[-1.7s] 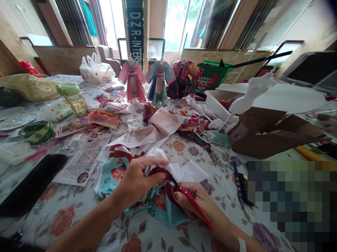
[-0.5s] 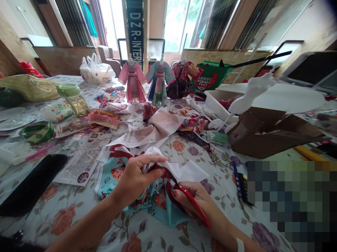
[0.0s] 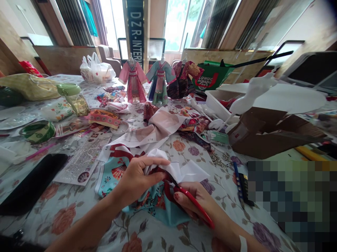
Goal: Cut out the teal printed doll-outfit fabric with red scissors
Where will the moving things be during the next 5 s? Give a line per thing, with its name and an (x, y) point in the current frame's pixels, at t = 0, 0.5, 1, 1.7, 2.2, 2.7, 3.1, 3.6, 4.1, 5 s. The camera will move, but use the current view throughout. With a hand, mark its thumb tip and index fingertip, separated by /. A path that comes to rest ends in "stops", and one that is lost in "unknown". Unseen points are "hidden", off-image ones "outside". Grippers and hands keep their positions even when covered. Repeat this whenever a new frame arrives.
teal printed fabric with dark red and white border: (150, 191) (150, 191) (149, 190) (150, 184) (149, 187) (149, 189) (151, 191) stops
red-handled scissors: (187, 195) (186, 195) (186, 193) (198, 189) (186, 194) stops
left hand: (165, 174)/(170, 163) (165, 172)/(169, 162) (164, 169)/(167, 160) (158, 158)/(161, 146) (164, 166)/(168, 162) (164, 167)/(167, 160) (166, 171)/(169, 160) stops
right hand: (172, 190)/(191, 209) (171, 192)/(190, 206) (172, 189)/(189, 206) (181, 179)/(193, 202) (172, 191)/(185, 205) stops

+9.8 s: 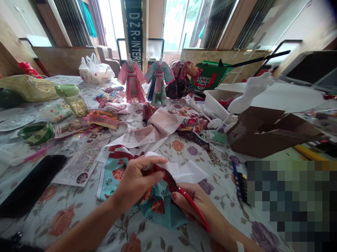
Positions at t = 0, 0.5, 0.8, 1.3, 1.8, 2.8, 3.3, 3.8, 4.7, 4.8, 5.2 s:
red-handled scissors: (184, 195) (184, 195) (184, 194) (185, 195) (184, 196) (196, 184) (187, 192) stops
left hand: (163, 173)/(167, 163) (165, 171)/(167, 161) (165, 171)/(167, 162) (163, 170)/(167, 161) (165, 175)/(169, 163) (163, 170)/(163, 149) (151, 151)/(155, 149) (154, 156)/(157, 153) (163, 167)/(164, 157) stops
right hand: (170, 192)/(185, 208) (171, 191)/(185, 206) (171, 191)/(185, 206) (172, 190)/(185, 206) (171, 194)/(186, 207) (187, 174)/(196, 203) (171, 185)/(188, 201) (168, 191)/(186, 203) (168, 190)/(186, 202) (170, 188)/(185, 203) (171, 188)/(183, 205)

